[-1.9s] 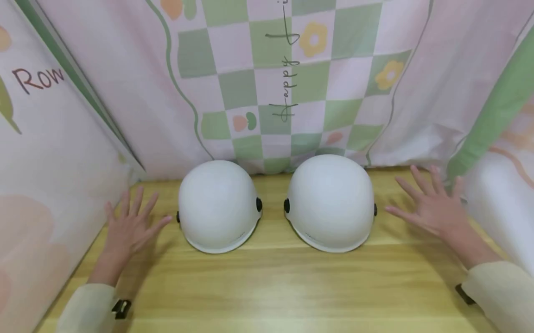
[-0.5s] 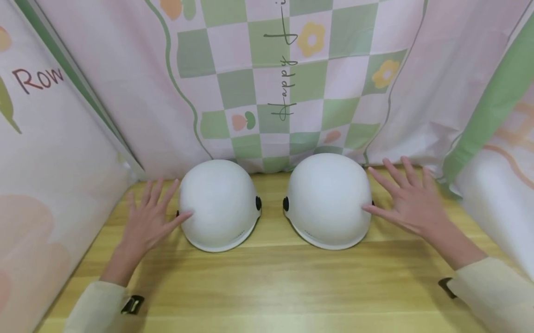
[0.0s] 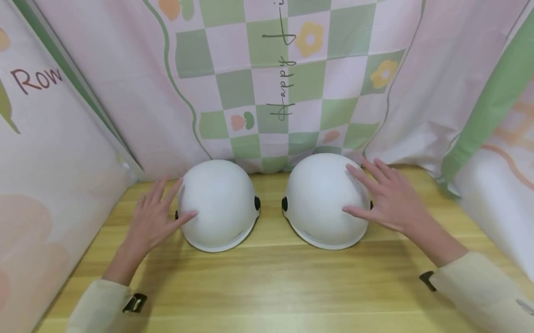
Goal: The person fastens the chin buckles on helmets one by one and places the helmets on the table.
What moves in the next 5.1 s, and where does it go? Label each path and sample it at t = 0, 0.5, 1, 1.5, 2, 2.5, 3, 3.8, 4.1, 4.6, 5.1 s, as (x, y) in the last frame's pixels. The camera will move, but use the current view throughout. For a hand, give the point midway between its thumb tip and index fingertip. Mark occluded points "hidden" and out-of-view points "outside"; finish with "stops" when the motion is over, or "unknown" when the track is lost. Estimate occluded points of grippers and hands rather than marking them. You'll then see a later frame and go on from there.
left hand: (200, 196) (204, 193) (208, 190) (207, 185) (209, 186) (207, 186) (198, 182) (190, 184) (191, 187) stops
right hand: (357, 189) (330, 183) (307, 182) (282, 192) (270, 200) (261, 204) (264, 193) (267, 188) (263, 189) (258, 190) (258, 190)

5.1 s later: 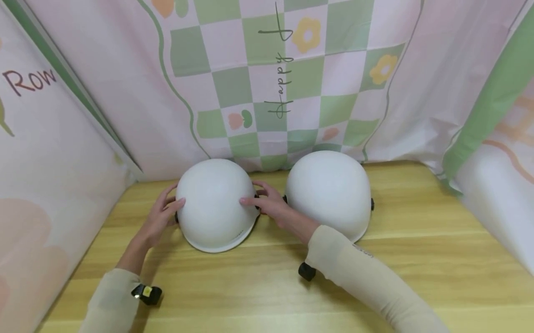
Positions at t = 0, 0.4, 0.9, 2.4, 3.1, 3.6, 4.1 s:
white helmet with black lining and chin strap: (216, 204) (216, 203) (216, 198) (214, 195) stops
left hand: (190, 190) (190, 189) (195, 184) (205, 178) (199, 177) stops
right hand: (257, 190) (257, 187) (260, 180) (260, 170) (260, 167) (262, 167) (259, 163)

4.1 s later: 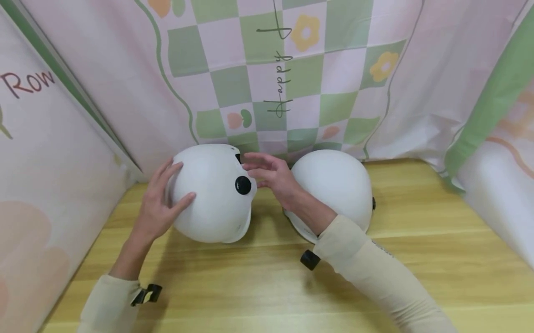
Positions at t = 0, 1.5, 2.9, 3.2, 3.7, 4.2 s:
white helmet with black lining and chin strap: (211, 192) (201, 195) (207, 208) stops
left hand: (200, 179) (192, 176) (181, 183) (178, 183) stops
right hand: (258, 163) (249, 173) (261, 181) (260, 184) stops

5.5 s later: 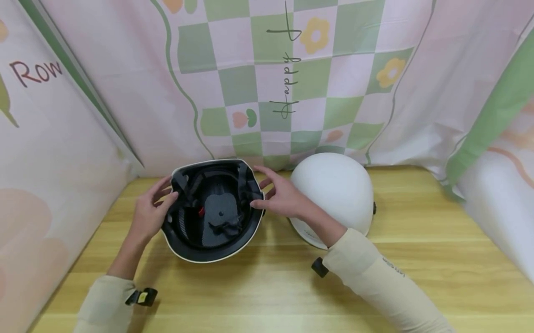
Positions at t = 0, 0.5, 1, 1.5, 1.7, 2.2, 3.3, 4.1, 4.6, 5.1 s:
left hand: (186, 184) (189, 184) (206, 197) (210, 202) (211, 203) (213, 206) (207, 204) (210, 202) (211, 201) (210, 197)
right hand: (264, 184) (259, 176) (240, 208) (238, 218) (238, 216) (239, 209) (241, 204) (241, 204) (240, 204) (242, 212)

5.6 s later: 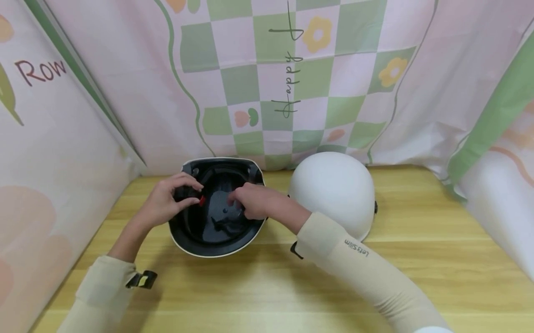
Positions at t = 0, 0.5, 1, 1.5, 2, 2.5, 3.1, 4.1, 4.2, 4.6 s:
right hand: (248, 209) (248, 202) (245, 196) (244, 192) (244, 197) (245, 190) (248, 193) (252, 191) (249, 191) (245, 195)

